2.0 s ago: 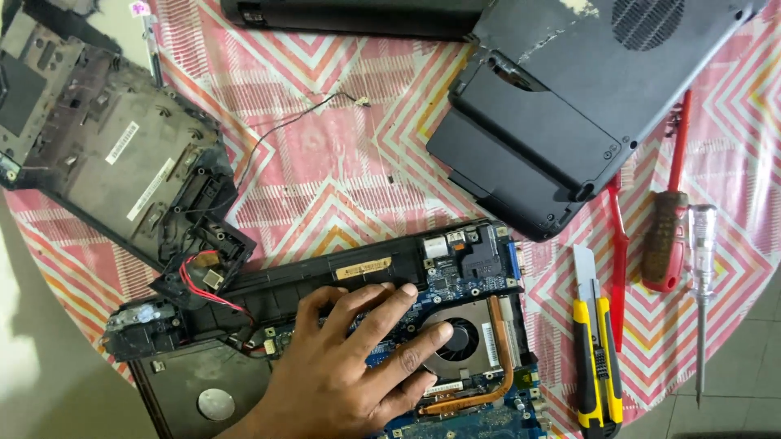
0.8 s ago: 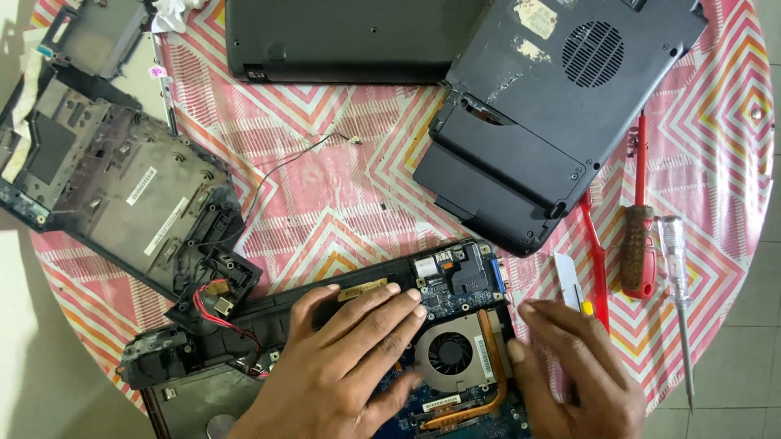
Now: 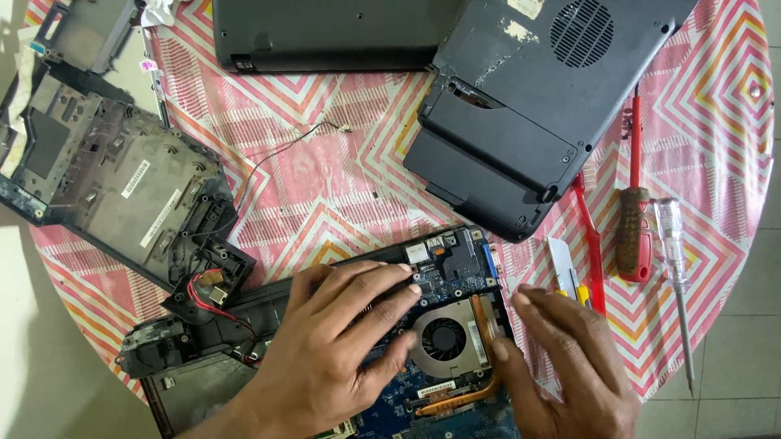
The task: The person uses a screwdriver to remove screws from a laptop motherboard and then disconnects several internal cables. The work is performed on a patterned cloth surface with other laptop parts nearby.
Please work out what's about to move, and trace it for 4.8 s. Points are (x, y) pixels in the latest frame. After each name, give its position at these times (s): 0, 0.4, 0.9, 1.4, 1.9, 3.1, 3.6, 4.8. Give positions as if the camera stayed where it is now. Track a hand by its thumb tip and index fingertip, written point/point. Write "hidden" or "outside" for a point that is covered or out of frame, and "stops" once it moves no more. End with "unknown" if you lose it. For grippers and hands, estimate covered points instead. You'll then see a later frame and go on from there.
left hand: (416, 333)/(417, 295) (424, 277)/(427, 239) (419, 278)/(423, 251) (420, 275)/(428, 246) (430, 280)/(427, 238) (425, 283)/(430, 229) (427, 277)/(431, 229) (471, 366)/(460, 305)
right hand: (498, 334)/(516, 298) (452, 287)/(452, 222) (456, 273)/(457, 227) (465, 278)/(453, 226) (473, 264)/(463, 242) (487, 277)/(480, 234) (492, 262)/(485, 228) outside

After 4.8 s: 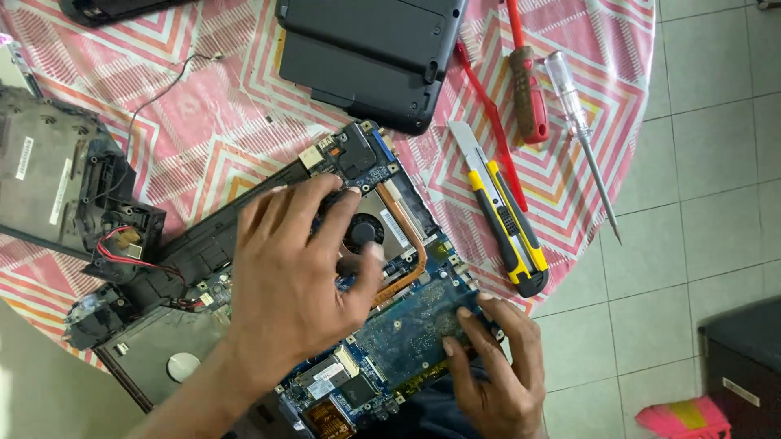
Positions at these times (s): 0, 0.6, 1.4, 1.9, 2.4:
red screwdriver with worn brown grip: (521, 59) (521, 59) (521, 59) (529, 36) (665, 140)
left hand: (372, 244)/(355, 193) (417, 282)/(363, 203) (417, 295)/(361, 209) (408, 300)/(354, 219) (417, 306)/(353, 205)
right hand: (450, 343)/(466, 313) (445, 355)/(460, 329) (543, 164)/(553, 144) (526, 74)/(539, 33) (686, 194)/(698, 145)

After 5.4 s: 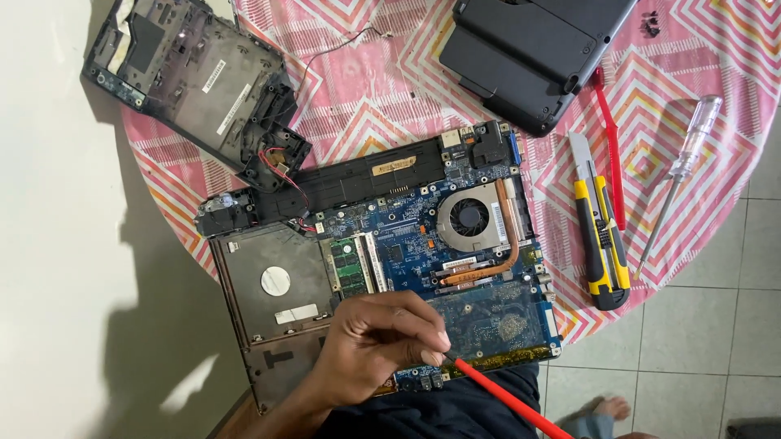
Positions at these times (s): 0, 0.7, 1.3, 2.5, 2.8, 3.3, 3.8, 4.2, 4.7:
red screwdriver with worn brown grip: (519, 407) (586, 431) outside (689, 363) (671, 331) (654, 323) (619, 299) (610, 298) (609, 305)
small black screw: (445, 355) (442, 351) (489, 362) hidden hidden hidden hidden hidden hidden
left hand: (442, 358)/(444, 342) (440, 356)/(450, 338) (485, 393)/(499, 331) (522, 279)/(526, 228) (517, 272)/(524, 232) (513, 279)/(521, 228) (508, 279)/(520, 229) (506, 288)/(522, 232) (499, 287)/(527, 240)
right hand: (619, 436)/(618, 423) outside outside (731, 401)/outside (698, 367)/outside (675, 358)/(777, 365) (645, 373)/(710, 300) (651, 382)/(683, 326) (688, 382)/(681, 327)

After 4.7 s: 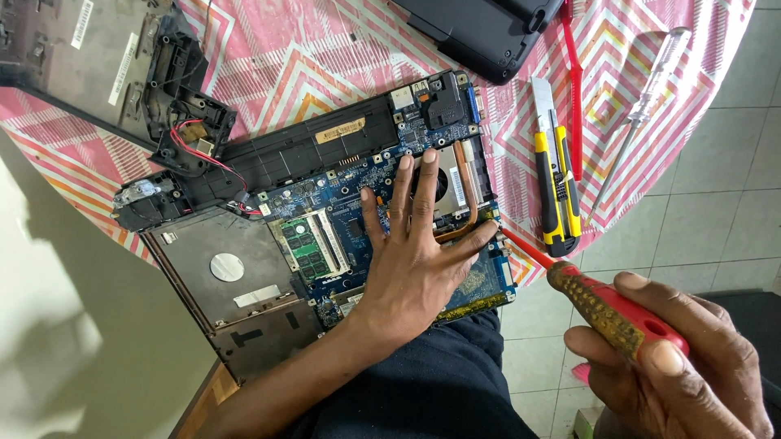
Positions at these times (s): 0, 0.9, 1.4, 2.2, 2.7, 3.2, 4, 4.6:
red screwdriver with worn brown grip: (578, 287) (583, 277) (576, 282) (564, 290) (565, 297) (564, 302) (564, 289) (567, 301)
left hand: (469, 252)/(499, 214) (476, 255)/(499, 215) (475, 253)/(494, 220) (473, 251)/(491, 221) (469, 249)/(494, 218) (468, 251)/(492, 221) (469, 250)/(493, 222) (467, 254)/(489, 227)
right hand: (644, 356)/(641, 299) (639, 343)/(689, 342) (635, 338)/(651, 337) (582, 364)/(636, 351) (564, 341)/(619, 366) (565, 348)/(634, 370) (609, 365)/(640, 365) (561, 332)/(627, 359)

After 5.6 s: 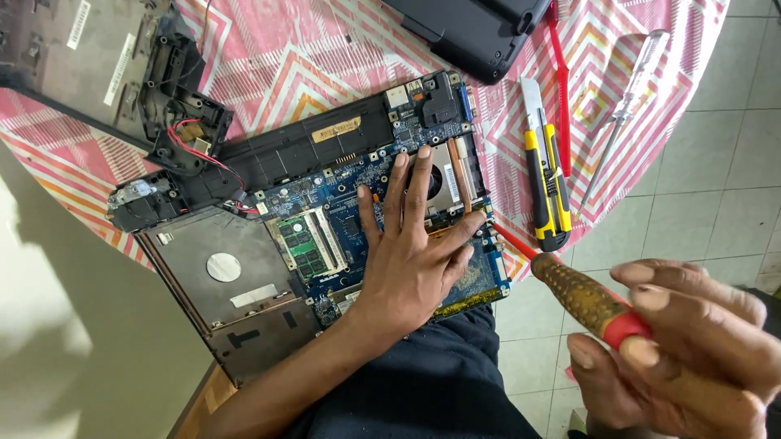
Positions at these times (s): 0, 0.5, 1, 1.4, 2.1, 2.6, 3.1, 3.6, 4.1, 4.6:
red screwdriver with worn brown grip: (561, 279) (590, 284) (729, 309) (724, 324) (709, 312) (709, 314) (607, 310) (550, 312) (539, 314) (534, 300)
small black screw: hidden hidden hidden hidden hidden hidden hidden (411, 286) (393, 291) (379, 281)
left hand: (466, 248)/(487, 219) (471, 250)/(495, 220) (570, 64)/(591, 44) outside outside outside (460, 248)/(470, 237) (398, 292)/(406, 280) (390, 290)/(398, 279) (374, 288)/(381, 273)
right hand: (571, 328)/(643, 351) (635, 336)/(692, 341) outside outside outside outside (704, 348)/(768, 348) (629, 335)/(684, 339) (609, 346)/(676, 336) (616, 326)/(673, 317)

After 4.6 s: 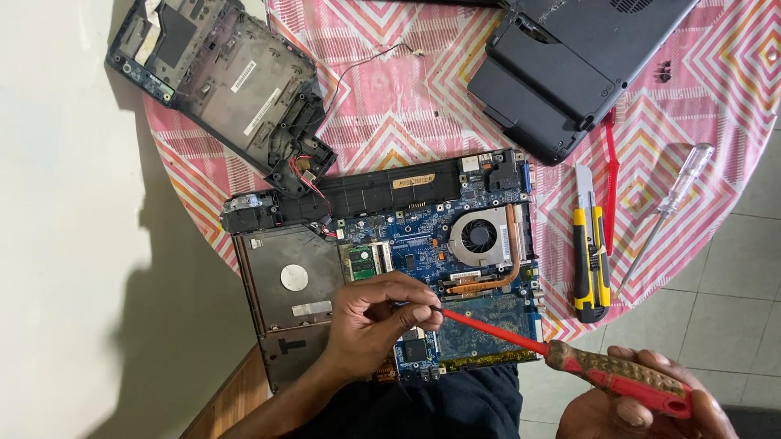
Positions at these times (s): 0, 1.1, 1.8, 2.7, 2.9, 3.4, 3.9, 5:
red screwdriver with worn brown grip: (565, 357) (540, 312) (538, 314) (536, 330) (542, 325) (582, 337) (542, 221) (695, 145)
small black screw: (433, 309) (406, 265) (405, 264) (405, 283) (406, 278) hidden hidden hidden
left hand: (428, 313)/(435, 302) (400, 274)/(411, 255) (394, 268)/(409, 255) (391, 281)/(416, 269) (391, 276)/(418, 264) (386, 260)/(405, 252) (470, 220)/(473, 208) (505, 190)/(518, 181)
right hand: (643, 397)/(699, 395) (590, 336)/(671, 337) (587, 346)/(666, 328) (643, 365)/(624, 345) (597, 353)/(661, 349) (649, 343)/(723, 321) (527, 213)/(525, 170) (735, 75)/(744, 35)

